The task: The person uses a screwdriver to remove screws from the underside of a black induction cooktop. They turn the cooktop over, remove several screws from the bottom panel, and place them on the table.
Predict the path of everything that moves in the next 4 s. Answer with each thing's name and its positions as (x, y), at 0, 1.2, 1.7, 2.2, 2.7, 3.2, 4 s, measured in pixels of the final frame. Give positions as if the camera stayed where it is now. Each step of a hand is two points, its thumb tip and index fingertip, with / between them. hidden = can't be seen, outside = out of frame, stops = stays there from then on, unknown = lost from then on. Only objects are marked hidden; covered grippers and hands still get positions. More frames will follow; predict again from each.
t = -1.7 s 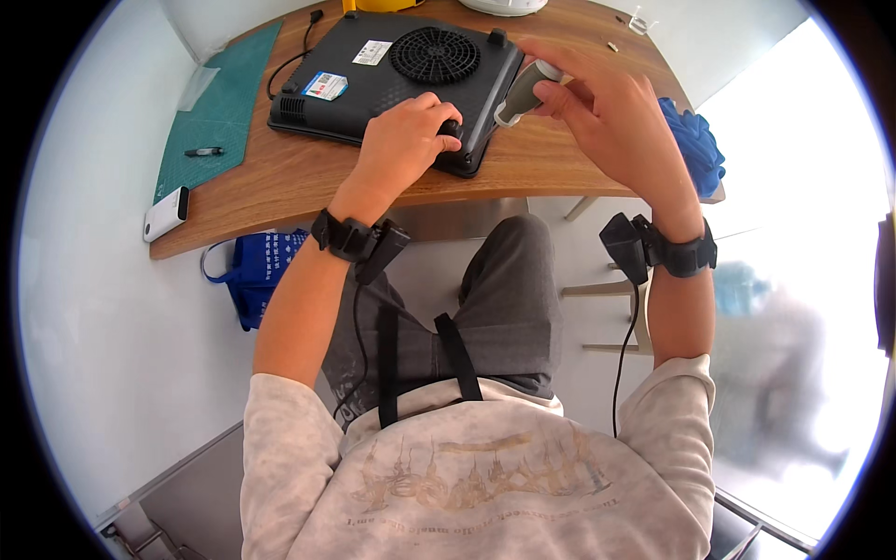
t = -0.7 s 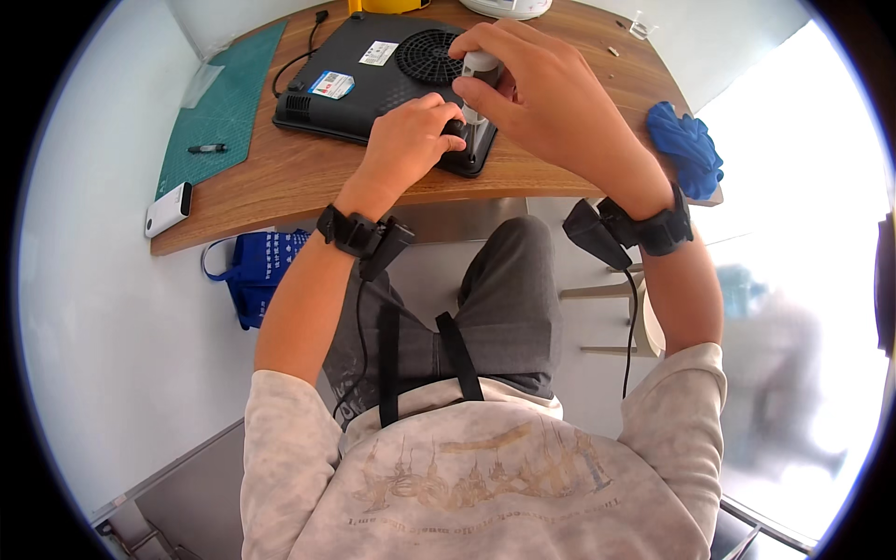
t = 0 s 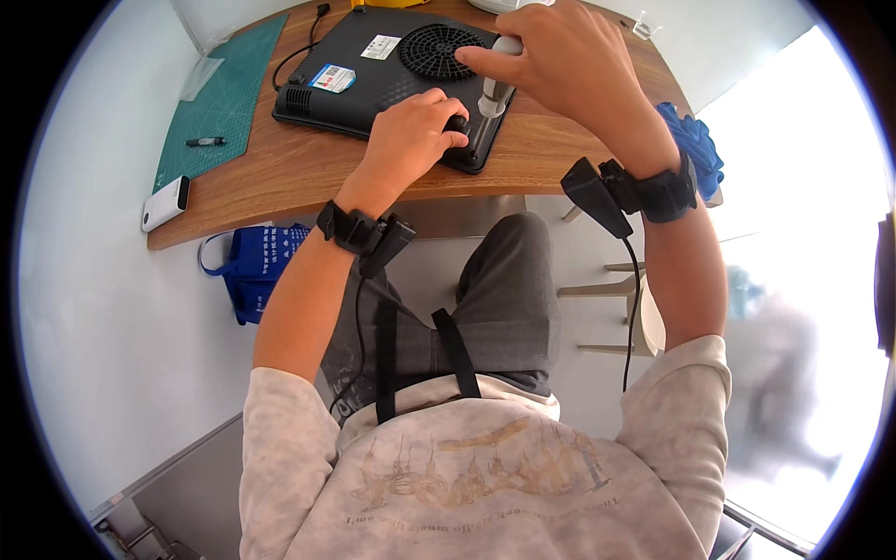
left hand: (463, 139)/(458, 117) (497, 124)/(489, 117) (483, 129)/(489, 124) (482, 130)/(488, 132) (487, 132)/(486, 131) (490, 131)/(469, 130) (486, 130)/(469, 134)
right hand: (470, 53)/(534, 59) (525, 52)/(532, 43) (475, 57)/(542, 63) (488, 67)/(532, 59) (467, 71)/(520, 66) (471, 67)/(550, 72) (474, 85)/(536, 78)

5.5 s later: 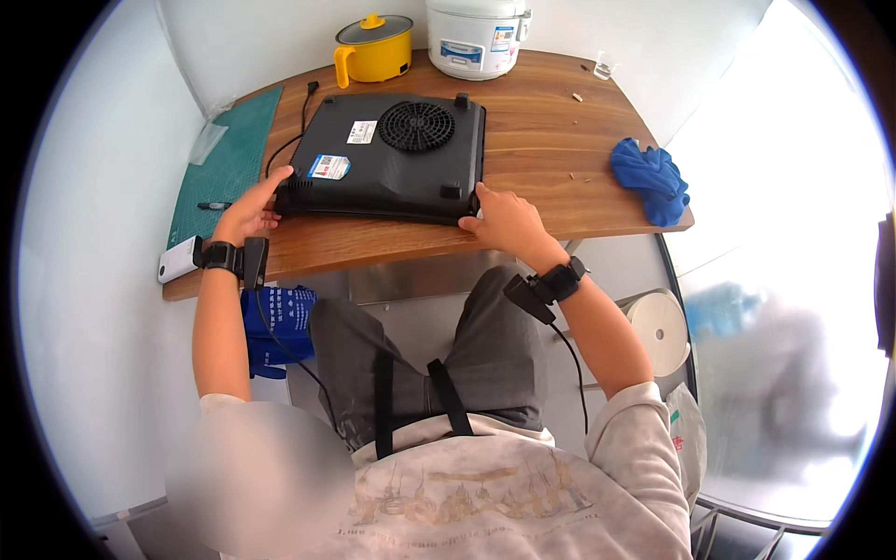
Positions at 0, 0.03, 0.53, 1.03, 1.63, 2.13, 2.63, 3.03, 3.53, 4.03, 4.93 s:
black induction cooktop: (388, 154) (387, 156) (383, 180) (387, 183) (403, 170) (411, 169) (411, 168) (415, 171) (416, 172) (423, 175) (424, 173)
gray and white screwdriver: (480, 213) (482, 213) (492, 197) (501, 183) (510, 283) (506, 297) (503, 297) (516, 297) (518, 294) (517, 293) (511, 293)
left hand: (288, 168)/(286, 195) (290, 171)/(287, 200) (289, 256)/(309, 272) (330, 275)/(352, 283) (427, 245)/(447, 253) (351, 208)/(365, 228) (341, 159)/(327, 175) (364, 186)/(327, 180) (360, 188)/(322, 175) (440, 266)/(438, 250) (433, 266)/(431, 255)
right hand: (465, 222)/(483, 198) (469, 222)/(485, 198) (501, 184)/(505, 175) (491, 191)/(495, 167) (473, 249)/(474, 257) (476, 247)/(472, 260) (474, 249)/(473, 263) (489, 247)/(485, 260) (488, 249)/(485, 262) (485, 251)/(485, 262) (480, 246)/(475, 260)

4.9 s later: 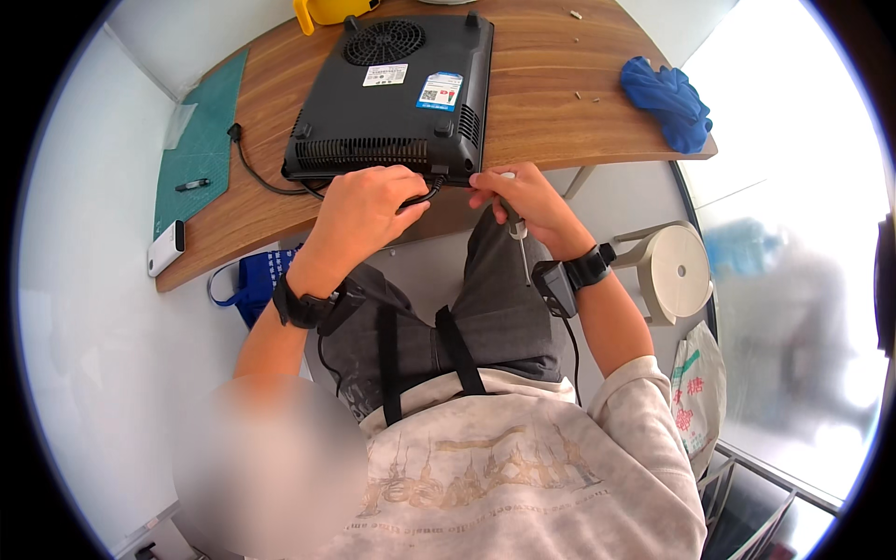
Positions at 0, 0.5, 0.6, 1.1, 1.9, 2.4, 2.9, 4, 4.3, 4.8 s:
gray and white screwdriver: (517, 228) (511, 227) (511, 227) (509, 230) (508, 236) (501, 241) (497, 245) (493, 228) (484, 195) (496, 163)
left hand: (422, 206)/(418, 193) (425, 207)/(422, 195) (427, 208)/(422, 195) (431, 206)/(431, 179) (408, 215)/(412, 194) (404, 224)/(397, 214) (380, 138)/(367, 134) (451, 125)/(455, 97) (466, 126)/(452, 94) (457, 107)/(447, 81)
right hand: (475, 178)/(472, 194) (475, 178)/(472, 196) (475, 178)/(472, 196) (474, 180)/(474, 197) (462, 198)/(462, 214) (454, 205)/(457, 224) (455, 204)/(453, 223) (454, 217)/(462, 233) (459, 210)/(472, 221) (480, 164)/(495, 174)

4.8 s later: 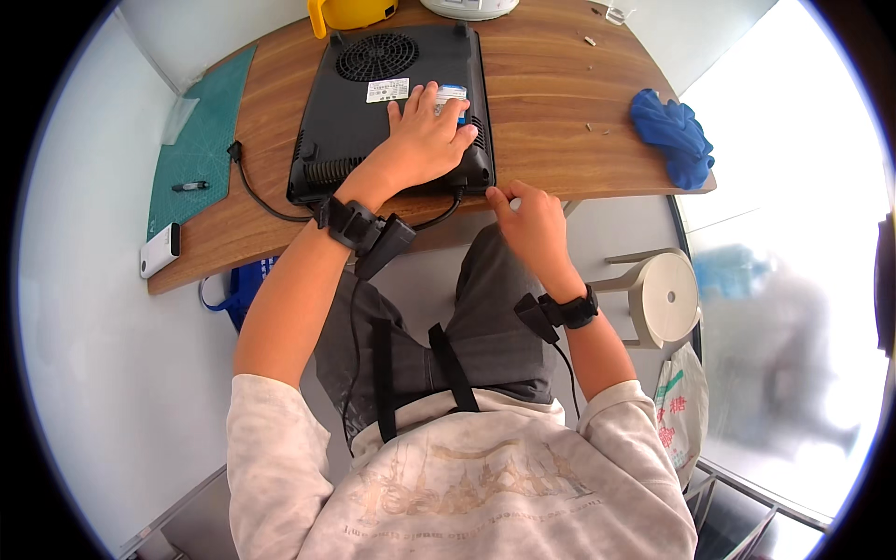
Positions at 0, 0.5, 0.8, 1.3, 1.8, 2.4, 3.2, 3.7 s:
gray and white screwdriver: (515, 206) (564, 188) (527, 165) (515, 165) (503, 157) stops
small metal screw: (588, 127) (588, 127) (588, 127) (588, 127) (586, 119) (495, 168) (482, 175) (483, 178)
right hand: (489, 192)/(502, 203) (548, 153)/(555, 123) (507, 140)/(525, 111) (497, 133)/(515, 114) (592, 121)/(589, 116) (508, 168)/(507, 161) (496, 179)/(493, 171) (497, 181)/(496, 173)

